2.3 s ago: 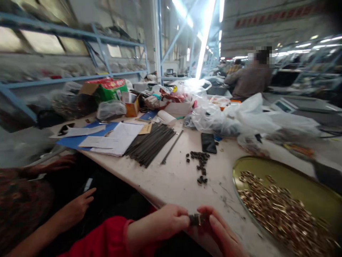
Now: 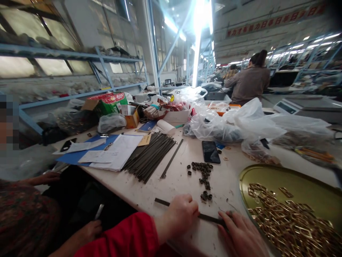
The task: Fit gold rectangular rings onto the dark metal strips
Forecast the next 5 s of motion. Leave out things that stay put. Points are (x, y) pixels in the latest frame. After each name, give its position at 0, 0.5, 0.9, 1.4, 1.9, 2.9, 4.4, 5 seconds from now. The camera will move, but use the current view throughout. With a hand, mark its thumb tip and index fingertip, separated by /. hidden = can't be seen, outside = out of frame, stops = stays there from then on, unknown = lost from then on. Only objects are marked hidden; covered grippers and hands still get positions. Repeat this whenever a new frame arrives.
dark strip with gold buckle: (199, 215) (189, 212) (191, 216) stops
dark slotted strip: (172, 158) (176, 156) (216, 233) (192, 211) (190, 210) (197, 225) (211, 232) (202, 221)
small dark loop: hidden hidden hidden (209, 197) (206, 196) (218, 219) (204, 235) hidden
left hand: (200, 210)/(195, 212) (174, 161)/(172, 160) (179, 241)/(186, 239) (189, 221)/(194, 222) (188, 217)/(192, 216) (193, 231)/(200, 227) (203, 239)/(203, 216) (197, 226)/(200, 233)
right hand: (220, 227)/(219, 214) (220, 226)/(219, 211) (247, 218)/(243, 211) (217, 200)/(212, 198) (213, 201)/(209, 199) (219, 214)/(226, 225) (205, 238)/(204, 223) (253, 189)/(250, 188)

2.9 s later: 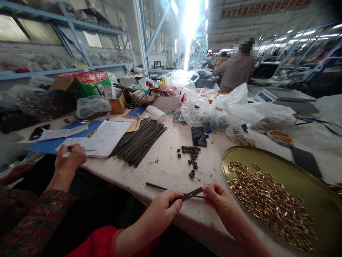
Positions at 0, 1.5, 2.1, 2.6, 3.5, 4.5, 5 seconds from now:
dark slotted strip: (185, 198) (199, 200) (193, 192) (190, 202) (192, 187) (184, 188) (186, 187)
gold rectangular ring: hidden hidden hidden (230, 162) (211, 178) (190, 195) (198, 192)
small dark loop: (204, 191) (191, 204) hidden hidden hidden hidden hidden
left hand: (182, 202)/(188, 198) (190, 207)/(191, 189) (185, 198)/(188, 204) (184, 209)/(188, 212) (191, 194)/(191, 200) (188, 191)/(185, 198) (183, 192)/(182, 203)
right hand: (204, 186)/(210, 194) (192, 206)/(192, 195) (232, 166)/(230, 166) (227, 168)/(230, 170) (211, 178)/(209, 178) (188, 195)/(184, 188) (199, 193)/(197, 187)

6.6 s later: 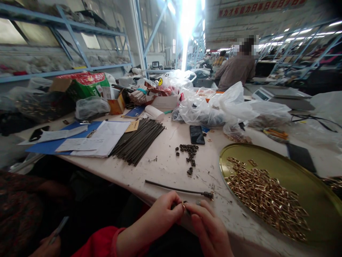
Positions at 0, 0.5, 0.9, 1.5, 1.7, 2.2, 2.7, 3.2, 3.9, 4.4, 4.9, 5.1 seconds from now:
dark slotted strip: (177, 205) (179, 206) (180, 205) (182, 207) (182, 203) (188, 209) (188, 203) (181, 190) (184, 178) (183, 193) stops
gold rectangular ring: (184, 208) (187, 208) (186, 206) (188, 205) (187, 203) (190, 209) (190, 204) (183, 191) hidden hidden (187, 192) (186, 194)
small dark loop: hidden hidden hidden hidden hidden hidden (190, 170) (190, 170) (186, 173) (185, 190) stops
left hand: (184, 206)/(181, 211) (183, 208)/(182, 212) (184, 207)/(184, 212) (186, 210)/(191, 209) (189, 204)/(190, 204) (184, 206)/(187, 193) (187, 208)/(197, 199) (184, 192)/(182, 193) (185, 183)/(182, 186) (186, 194)/(184, 199) (179, 191)/(183, 184) (183, 192)/(186, 187)
right hand: (193, 218)/(185, 208) (189, 213)/(190, 214) (190, 210)/(191, 211) (192, 209)/(189, 211) (192, 213)/(187, 205) (195, 204)/(193, 199) (192, 200)/(189, 195) (192, 169)/(190, 170) (193, 171)/(189, 173) (186, 188)/(184, 187) (190, 191)/(184, 193) (188, 191)/(185, 190)

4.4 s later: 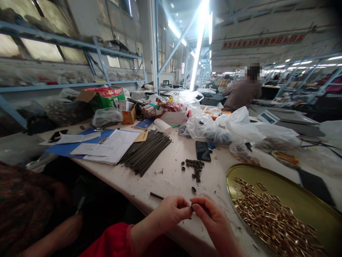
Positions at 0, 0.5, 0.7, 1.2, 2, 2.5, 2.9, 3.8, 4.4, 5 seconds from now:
dark slotted strip: (190, 208) (190, 207) (190, 209) (189, 224) (191, 233) (195, 240) (199, 239) (196, 238) (197, 242) (198, 245)
gold rectangular ring: hidden (195, 209) (193, 212) (198, 223) (210, 234) (207, 237) (205, 237) (208, 241) (205, 240) (205, 239)
small dark loop: (192, 206) (192, 207) (192, 209) (194, 222) (195, 234) (197, 240) (198, 240) (200, 240) (199, 242) (200, 243)
left hand: (194, 211)/(191, 216) (186, 206)/(190, 200) (190, 209)/(193, 203) (192, 212)/(188, 216) (189, 241)/(195, 233) (195, 245)/(199, 244) (201, 250)/(205, 244) (195, 242)/(198, 242) (192, 241)/(194, 241) (193, 249)/(195, 254)
right hand: (194, 204)/(191, 203) (198, 208)/(191, 210) (195, 208)/(192, 206) (194, 223)/(188, 217) (196, 227)/(198, 233) (201, 239)/(199, 244) (203, 246)/(195, 230) (202, 245)/(198, 242) (203, 241)/(194, 231) (201, 252)/(192, 234)

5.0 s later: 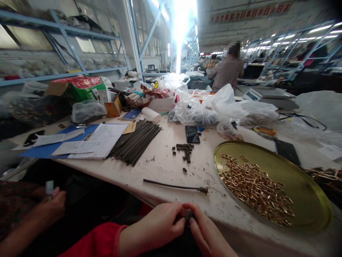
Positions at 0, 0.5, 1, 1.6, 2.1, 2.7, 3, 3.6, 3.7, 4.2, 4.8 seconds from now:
dark slotted strip: (188, 216) (183, 209) (187, 208) (178, 179) stops
dark slotted strip: hidden hidden hidden hidden hidden (159, 141) (185, 195) (170, 181) (169, 181) (170, 184) (178, 189)
gold rectangular ring: (193, 209) (194, 209) (196, 211) hidden hidden hidden (211, 181) stops
small dark loop: (184, 171) (184, 171) (184, 171) (184, 171) (184, 171) (184, 171) (184, 171) (185, 169) (184, 169) (185, 170) (194, 184)
left hand: (183, 219)/(185, 224) (179, 209)/(180, 215) (186, 208)/(187, 215) (176, 169)/(177, 170) (147, 142)/(144, 140) (156, 147)/(156, 147) (179, 205)/(183, 202) (170, 186)/(175, 185) (169, 184)/(175, 183) (169, 191)/(174, 191) (176, 189)/(179, 198)
right hand: (190, 221)/(182, 208) (195, 210)/(192, 212) (198, 213)/(194, 206) (196, 186)/(195, 179) (197, 186)/(198, 176) (202, 184)/(203, 173) (197, 176)/(199, 185) (185, 171)/(183, 172) (184, 171)/(183, 171) (186, 171)/(187, 174) (195, 182)/(197, 187)

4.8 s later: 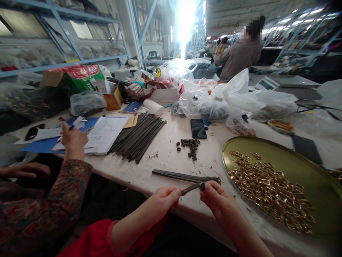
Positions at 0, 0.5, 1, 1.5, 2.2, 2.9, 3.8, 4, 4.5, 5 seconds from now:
dark slotted strip: (185, 191) (189, 193) (187, 192) (191, 197) (200, 193) (188, 187) (184, 181) (184, 180) (189, 184) (186, 192)
gold rectangular ring: hidden hidden hidden hidden hidden (239, 155) (189, 186) (189, 184) (193, 184) (188, 195)
small dark loop: (202, 186) (198, 190) (197, 190) (196, 196) (195, 196) hidden hidden hidden hidden hidden
left hand: (182, 192)/(185, 201) (187, 197)/(188, 208) (183, 195)/(184, 205) (190, 197)/(186, 210) (197, 198)/(198, 199) (186, 190)/(182, 196) (191, 185)/(189, 191) (188, 185)/(186, 190) (186, 189)/(189, 190) (184, 198)/(189, 195)
right hand: (205, 185)/(206, 189) (200, 191)/(202, 193) (199, 190)/(199, 190) (198, 194)/(195, 190) (197, 198)/(194, 193) (238, 151)/(241, 155) (190, 185)/(191, 187) (189, 182)/(187, 186) (189, 185)/(188, 182) (190, 190)/(189, 185)

